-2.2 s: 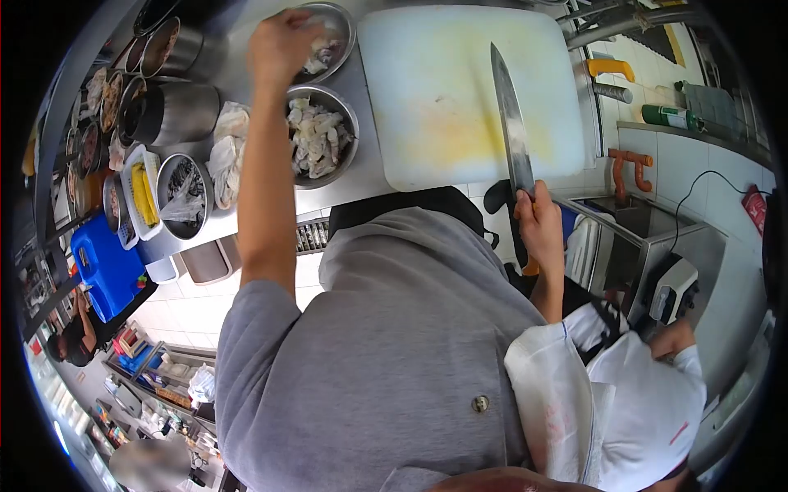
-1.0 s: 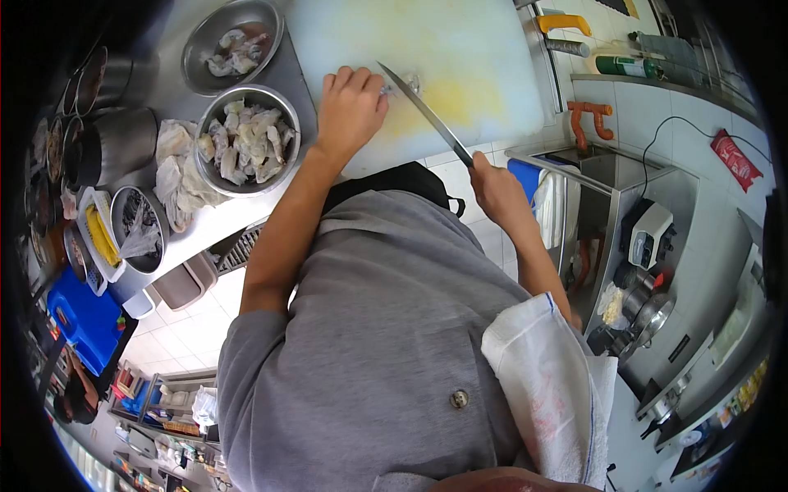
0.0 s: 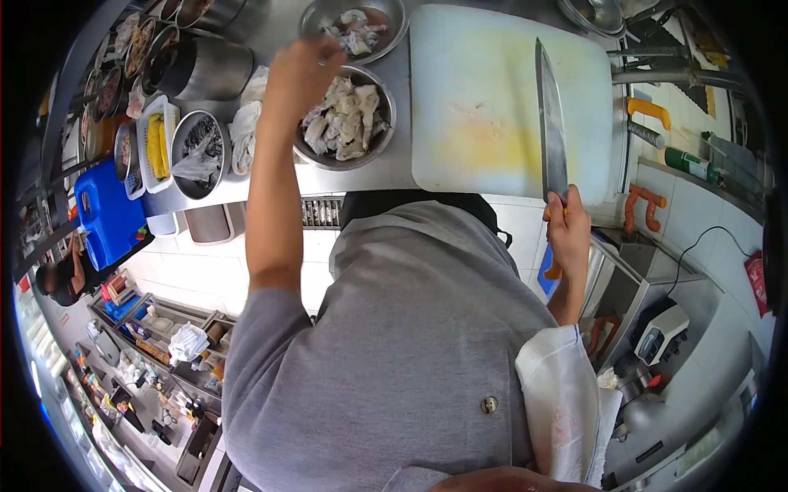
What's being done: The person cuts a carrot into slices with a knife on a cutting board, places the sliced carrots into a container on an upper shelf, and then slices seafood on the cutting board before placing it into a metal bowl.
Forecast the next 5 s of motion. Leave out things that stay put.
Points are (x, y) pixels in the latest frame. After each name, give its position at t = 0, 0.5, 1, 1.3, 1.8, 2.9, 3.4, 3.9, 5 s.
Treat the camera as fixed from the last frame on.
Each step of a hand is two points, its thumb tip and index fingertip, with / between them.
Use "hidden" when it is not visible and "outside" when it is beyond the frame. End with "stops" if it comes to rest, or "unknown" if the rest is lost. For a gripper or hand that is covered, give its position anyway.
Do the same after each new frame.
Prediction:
chef's knife with orange handle: (554, 145) (547, 160) (538, 175) (532, 199) (526, 182) (551, 151) (551, 169) (540, 194) (572, 181)
pale raw seafood piece: hidden (350, 30) (502, 131) (499, 133) (468, 114) hidden hidden hidden hidden
pale raw seafood piece: hidden hidden hidden hidden hidden hidden (508, 84) (505, 118) (503, 105)
left hand: (341, 64)/(339, 52) (341, 40)/(333, 30) (497, 147)/(498, 131) (493, 146)/(496, 135) (477, 116)/(475, 101) (340, 24)/(333, 9) (498, 93)/(505, 78) (496, 131)/(499, 122) (498, 116)/(502, 103)
right hand: (552, 195)/(559, 207) (545, 210)/(552, 219) (544, 225)/(554, 228) (547, 247)/(555, 248) (538, 222)/(546, 226) (546, 198)/(550, 210) (541, 212)/(544, 223) (557, 243)/(565, 244) (566, 221)/(568, 234)

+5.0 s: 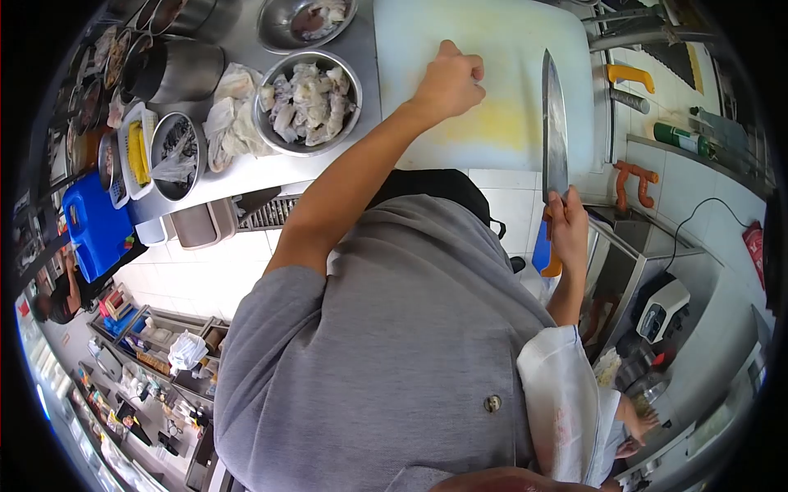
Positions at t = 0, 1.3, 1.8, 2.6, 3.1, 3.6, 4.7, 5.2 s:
chef's knife with orange handle: (555, 150) (528, 151) (506, 159) (549, 143) (532, 128) (534, 146) (497, 147) (540, 92)
pale raw seafood piece: hidden (329, 18) (329, 18) (329, 18) (329, 18) (331, 10) (456, 95) (479, 92)
left hand: (471, 88)/(474, 75) (465, 111)/(471, 96) (457, 117)/(461, 108) (459, 95)/(463, 79) (307, 57)/(301, 50) (340, 7)/(321, 8) (440, 99)/(441, 86) (478, 98)/(480, 84)
right hand: (552, 192)/(555, 205) (535, 194)/(546, 204) (528, 200)/(535, 200) (547, 188)/(554, 198) (539, 169)/(546, 181) (539, 190)/(546, 202) (520, 190)/(525, 183) (548, 132)/(560, 124)

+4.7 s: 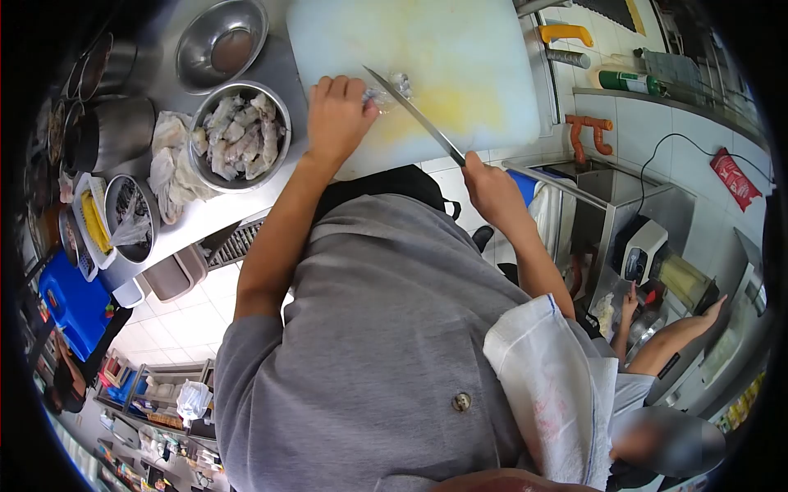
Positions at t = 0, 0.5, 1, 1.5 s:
chef's knife with orange handle: (437, 134) (471, 69) stops
shallow steel bowl with pink juice: (222, 44) (222, 44) (222, 44) outside
pale raw seafood piece: (383, 93) (407, 84) hidden hidden
left hand: (367, 101)/(366, 88) (406, 91)/(406, 76) (214, 173)/(187, 167) (216, 187)/(217, 190)
right hand: (468, 173)/(472, 165) (486, 108)/(496, 98) (285, 38)/(292, 29) outside

